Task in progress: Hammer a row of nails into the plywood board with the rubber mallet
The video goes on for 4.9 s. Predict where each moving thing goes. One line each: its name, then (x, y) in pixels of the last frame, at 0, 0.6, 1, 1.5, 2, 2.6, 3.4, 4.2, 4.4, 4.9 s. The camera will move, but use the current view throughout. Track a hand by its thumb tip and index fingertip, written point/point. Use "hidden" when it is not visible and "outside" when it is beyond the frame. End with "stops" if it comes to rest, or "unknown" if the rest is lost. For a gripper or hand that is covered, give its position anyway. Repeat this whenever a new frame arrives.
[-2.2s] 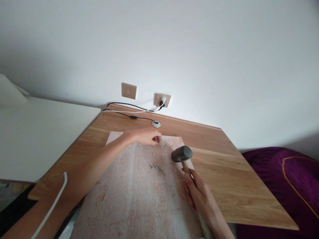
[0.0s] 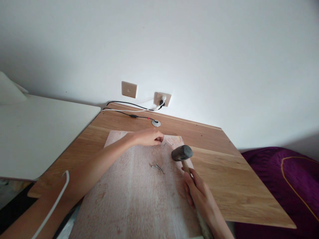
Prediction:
rubber mallet with wooden handle: (187, 171) (187, 171) (188, 171) (181, 161) (174, 157) (176, 157) (173, 153) (179, 158) (177, 157) (172, 155)
left hand: (159, 143)/(160, 146) (159, 148)/(157, 144) (158, 146)/(157, 145) (156, 145)/(157, 144) (157, 147)/(157, 144) (159, 145)/(158, 144) (159, 150)/(160, 140) (159, 145)/(158, 145) (159, 145)/(159, 145) (160, 150)/(161, 140)
right hand: (185, 171)/(180, 172) (185, 172)/(180, 171) (183, 172)/(180, 173) (177, 162)/(176, 165) (170, 156)/(168, 158) (172, 156)/(173, 161) (168, 152)/(168, 156) (175, 156)/(175, 160) (173, 155)/(174, 160) (167, 153)/(168, 157)

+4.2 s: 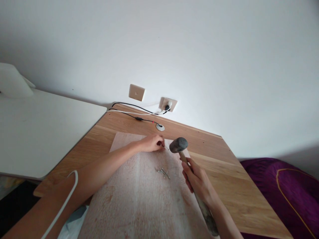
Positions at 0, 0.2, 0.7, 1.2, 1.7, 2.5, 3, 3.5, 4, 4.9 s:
rubber mallet with wooden handle: (185, 164) (184, 162) (179, 160) (183, 162) (177, 161) (181, 160) (178, 161) (187, 173) stops
left hand: (164, 150)/(162, 149) (164, 150)/(163, 149) (165, 155)/(166, 145) (164, 149)/(162, 149) (164, 155)/(168, 142) (164, 150)/(165, 149) (165, 156)/(168, 142) (172, 161)/(167, 158) (161, 166)/(164, 169) (159, 165)/(162, 170)
right hand: (181, 161)/(181, 166) (180, 160)/(179, 165) (174, 158)/(174, 162) (180, 159)/(179, 165) (173, 159)/(171, 161) (177, 158)/(175, 159) (174, 159)/(172, 161) (183, 172)/(180, 174) stops

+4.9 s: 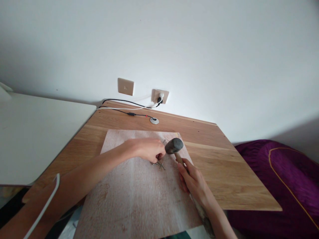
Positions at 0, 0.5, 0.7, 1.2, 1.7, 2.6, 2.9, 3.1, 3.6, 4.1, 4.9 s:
small metal nail: hidden hidden hidden hidden hidden (163, 162) (161, 158) (160, 157) (150, 136) stops
left hand: (154, 158)/(157, 163) (153, 157)/(155, 161) (153, 156)/(155, 161) (155, 157)/(159, 160) (158, 159)/(161, 165) (160, 162)/(161, 163) (158, 159)/(159, 162) (156, 158)/(157, 160) (145, 138)/(149, 141) (146, 138)/(151, 142) (148, 139)/(150, 142)

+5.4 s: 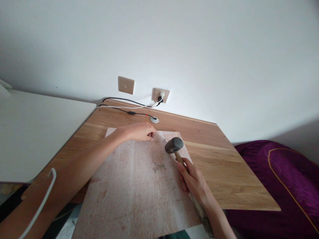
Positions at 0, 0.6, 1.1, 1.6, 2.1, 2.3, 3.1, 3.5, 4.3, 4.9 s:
rubber mallet with wooden handle: (181, 163) (180, 163) (181, 163) (181, 163) (178, 158) (173, 154) (168, 152) (168, 153) (167, 153) (168, 151)
right hand: (177, 162)/(175, 164) (177, 162)/(174, 164) (177, 162)/(174, 165) (176, 162)/(175, 166) (173, 157)/(171, 158) (168, 153)/(167, 155) (163, 151)/(162, 154) (162, 152)/(162, 155) (163, 152)/(162, 156) (163, 150)/(162, 152)

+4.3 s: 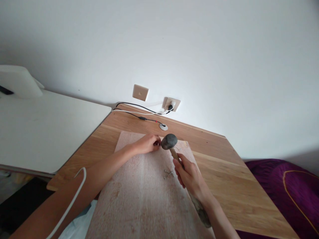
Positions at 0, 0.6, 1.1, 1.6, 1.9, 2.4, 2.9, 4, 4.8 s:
left hand: (157, 146)/(160, 147) (157, 146)/(160, 147) (160, 150)/(163, 144) (160, 146)/(160, 146) (160, 146)/(161, 146) (162, 151)/(162, 142) (160, 146)/(160, 147) (160, 145)/(161, 147) (163, 154)/(163, 138)

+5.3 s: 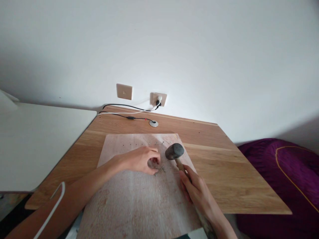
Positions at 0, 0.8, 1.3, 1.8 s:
rubber mallet with wooden handle: (173, 162) (183, 169) stops
small metal nail: (157, 168) (138, 141) (141, 141) (141, 142)
left hand: (155, 170)/(157, 168) (140, 143)/(141, 144) (142, 142)/(144, 142) (142, 143)/(142, 145)

